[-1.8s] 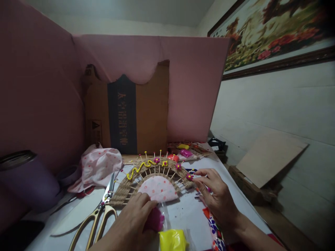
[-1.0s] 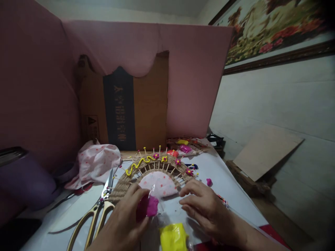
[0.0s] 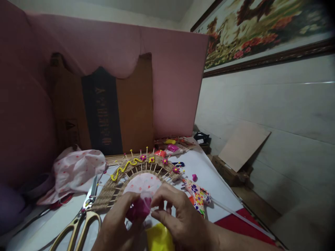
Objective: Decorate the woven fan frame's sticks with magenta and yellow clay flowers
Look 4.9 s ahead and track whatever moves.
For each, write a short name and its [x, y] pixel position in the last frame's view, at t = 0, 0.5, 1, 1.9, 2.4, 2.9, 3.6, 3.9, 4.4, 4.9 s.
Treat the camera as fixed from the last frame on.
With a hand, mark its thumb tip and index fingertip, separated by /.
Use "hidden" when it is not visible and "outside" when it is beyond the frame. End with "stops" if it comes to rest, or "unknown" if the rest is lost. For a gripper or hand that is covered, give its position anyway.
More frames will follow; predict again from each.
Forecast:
bag of magenta clay: [140, 208] [143, 213] [140, 214] [137, 214] [127, 216] [111, 226] stops
bag of yellow clay: [160, 238] [160, 238] [160, 238] [160, 238] [160, 238] [147, 232] [145, 222] [146, 225] [146, 231] [145, 228]
left hand: [141, 211]/[142, 211] [143, 217]/[145, 217] [147, 218]/[148, 199] [145, 211]/[146, 213] [121, 217]/[131, 202] [163, 244]/[161, 238] [148, 232]/[157, 226] [147, 232]/[160, 213] [149, 236]/[160, 225] [152, 233]/[161, 219]
right hand: [154, 214]/[150, 212] [153, 215]/[158, 221] [153, 214]/[146, 211] [163, 203]/[165, 206] outside/[170, 226] [160, 220]/[160, 221] [163, 216]/[154, 212] [160, 219]/[156, 218] [158, 228]/[154, 231] [155, 230]/[154, 238]

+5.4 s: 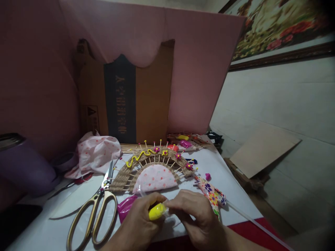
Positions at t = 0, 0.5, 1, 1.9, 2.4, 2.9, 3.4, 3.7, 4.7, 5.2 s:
bag of yellow clay: [157, 211] [160, 218] [159, 219] [160, 219] [157, 216] [157, 214] [156, 212] [158, 213] [167, 224] [165, 231]
small yellow clay piece: hidden hidden hidden hidden hidden [168, 211] [169, 207] [171, 207] [178, 190] [174, 215]
left hand: [157, 222]/[169, 212] [174, 224]/[164, 221] [175, 228]/[165, 221] [164, 226]/[163, 224] [170, 238]/[168, 224] [166, 231]/[164, 221] [165, 228]/[164, 218] [166, 229]/[163, 220] [160, 232]/[170, 205] [173, 213]/[173, 217]
right hand: [175, 212]/[165, 211] [171, 217]/[163, 218] [172, 221]/[163, 221] [171, 220]/[169, 222] [170, 225]/[163, 218] [171, 207]/[171, 213] [173, 205]/[169, 204] [171, 210]/[166, 211] [179, 190]/[176, 189] [171, 217]/[175, 215]

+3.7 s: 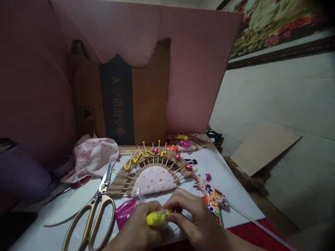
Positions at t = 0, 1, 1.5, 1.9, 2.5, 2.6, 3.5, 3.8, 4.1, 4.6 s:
bag of yellow clay: [156, 219] [166, 229] [161, 241] stops
small yellow clay piece: [170, 211] [177, 193] [173, 220] [170, 220] [168, 215] [167, 215] [173, 198] [175, 199] [177, 199] [180, 199]
left hand: [165, 234]/[163, 224] [159, 237]/[169, 208] [172, 218]/[172, 222] [172, 220]/[167, 226] [169, 214]/[167, 220] [169, 213]/[166, 222] [160, 197]/[160, 208] [161, 199]/[156, 212] [161, 200]/[156, 212] [160, 196]/[157, 213]
right hand: [169, 215]/[164, 216] [177, 193]/[175, 192] [170, 222]/[174, 221] [168, 229]/[172, 220] [175, 218]/[166, 218] [175, 219]/[167, 219] [174, 200]/[174, 199] [176, 196]/[177, 207] [172, 199]/[173, 202] [178, 190]/[175, 206]

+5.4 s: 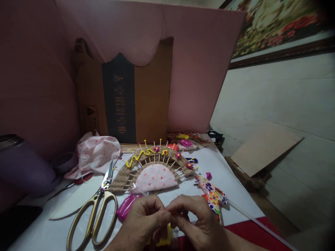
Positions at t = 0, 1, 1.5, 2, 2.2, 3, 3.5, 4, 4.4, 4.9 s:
bag of yellow clay: [163, 236] [161, 202] [162, 204] [162, 204] [163, 205] [163, 204] [160, 199] [166, 214] stops
left hand: [174, 211]/[164, 224] [162, 214]/[164, 197] [164, 217]/[165, 198] [164, 216]/[164, 199] [164, 217]/[164, 201] [160, 211]/[165, 198] [157, 204]/[161, 192] [170, 224]/[168, 196] [145, 164]/[147, 161] [138, 146]/[139, 138]
right hand: [171, 219]/[168, 220] [173, 193]/[175, 199] [175, 191]/[177, 196] [174, 194]/[174, 198] [172, 196]/[172, 198] [175, 201]/[172, 207] [175, 201]/[165, 202] [174, 164]/[174, 162] [153, 147]/[152, 147] [151, 148]/[149, 148]

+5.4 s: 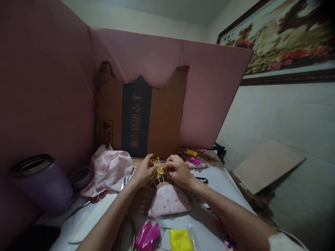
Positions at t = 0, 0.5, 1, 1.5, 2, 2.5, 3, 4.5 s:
right hand: [165, 170]/[163, 171] [169, 164]/[168, 165] [166, 169]/[164, 170] [166, 170]/[164, 172] [165, 169]/[164, 170] [164, 171]/[162, 172] [167, 170]/[164, 173] [163, 171]/[162, 172]

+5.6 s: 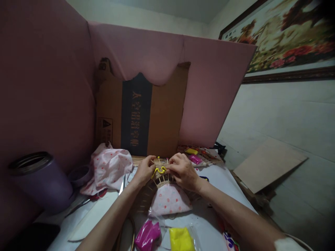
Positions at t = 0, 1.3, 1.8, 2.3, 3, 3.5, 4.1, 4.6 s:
bag of magenta clay: [148, 235] [148, 235] [148, 235] [148, 235] [155, 229] [181, 205] [182, 212] [184, 214]
left hand: [156, 165]/[158, 158] [156, 165]/[158, 158] [156, 165]/[158, 158] [166, 171]/[169, 165] [152, 233]/[154, 207] [180, 212]/[184, 200] [178, 214]/[186, 206] [180, 220]/[191, 207]
right hand: [167, 171]/[166, 170] [167, 177]/[166, 174] [169, 178]/[166, 173] [196, 182]/[198, 188] [196, 211]/[198, 218] [201, 207]/[198, 207] [195, 216]/[188, 217] [193, 219]/[193, 222]

